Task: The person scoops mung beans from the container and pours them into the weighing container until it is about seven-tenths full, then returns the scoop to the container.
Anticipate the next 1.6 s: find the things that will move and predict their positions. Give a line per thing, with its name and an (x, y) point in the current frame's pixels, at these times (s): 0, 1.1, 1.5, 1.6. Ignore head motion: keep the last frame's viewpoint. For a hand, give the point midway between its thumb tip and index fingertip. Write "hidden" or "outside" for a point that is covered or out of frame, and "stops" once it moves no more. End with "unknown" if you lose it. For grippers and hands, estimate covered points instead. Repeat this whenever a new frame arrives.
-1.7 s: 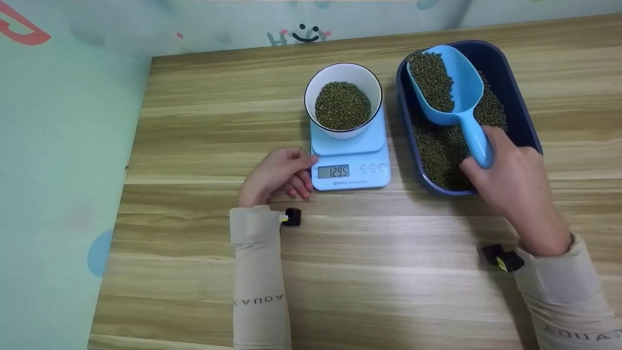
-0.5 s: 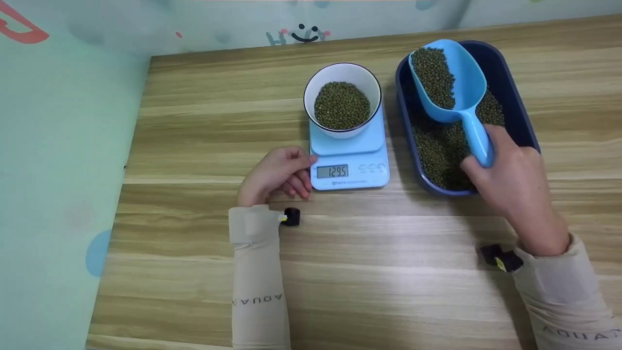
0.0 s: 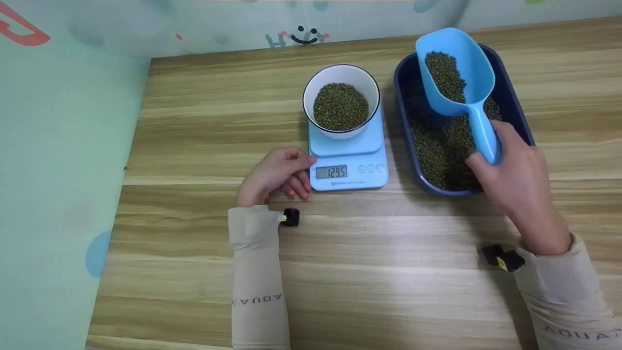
light blue plastic scoop: (461, 85) (454, 74) (445, 50) (440, 42)
right hand: (480, 130) (495, 108) (492, 88) (491, 81)

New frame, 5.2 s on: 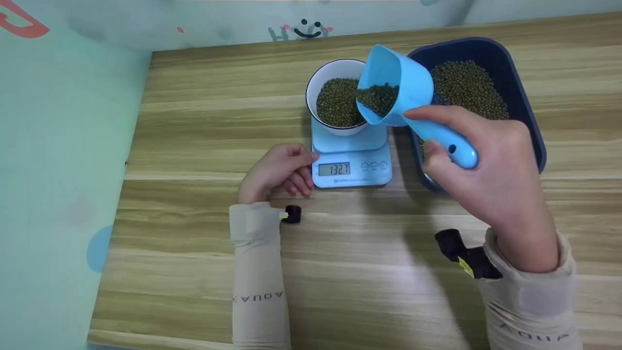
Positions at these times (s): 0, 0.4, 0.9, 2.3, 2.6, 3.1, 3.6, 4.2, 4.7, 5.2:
light blue plastic scoop: (407, 96) (401, 93) (400, 91) (383, 101) (381, 101) (382, 103) (381, 103) (382, 98) (384, 94) (382, 101)
right hand: (423, 122) (414, 125) (409, 126) (393, 150) (394, 154) (395, 157) (395, 157) (397, 154) (396, 147) (400, 158)

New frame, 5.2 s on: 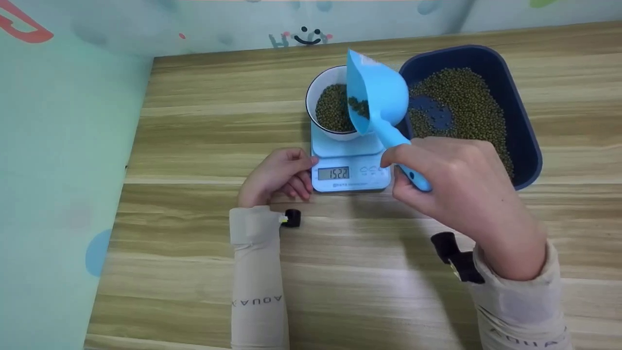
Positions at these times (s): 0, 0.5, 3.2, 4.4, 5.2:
light blue plastic scoop: (381, 107) (374, 104) hidden (509, 161) (475, 120)
right hand: (399, 162) (385, 150) unknown

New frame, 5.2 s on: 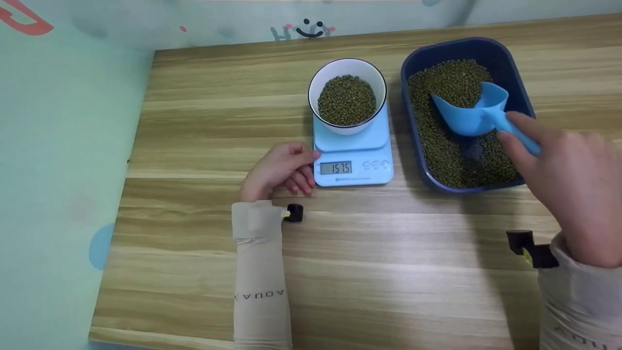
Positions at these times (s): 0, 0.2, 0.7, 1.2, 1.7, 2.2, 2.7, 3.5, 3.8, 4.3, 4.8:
light blue plastic scoop: (479, 114) (476, 111) (475, 108) (467, 107) (464, 104) (463, 102) (460, 100) stops
right hand: (505, 117) (501, 114) (499, 113) (488, 118) (483, 120) (484, 117) (481, 124) (478, 123) (479, 122) (481, 125) (483, 127)

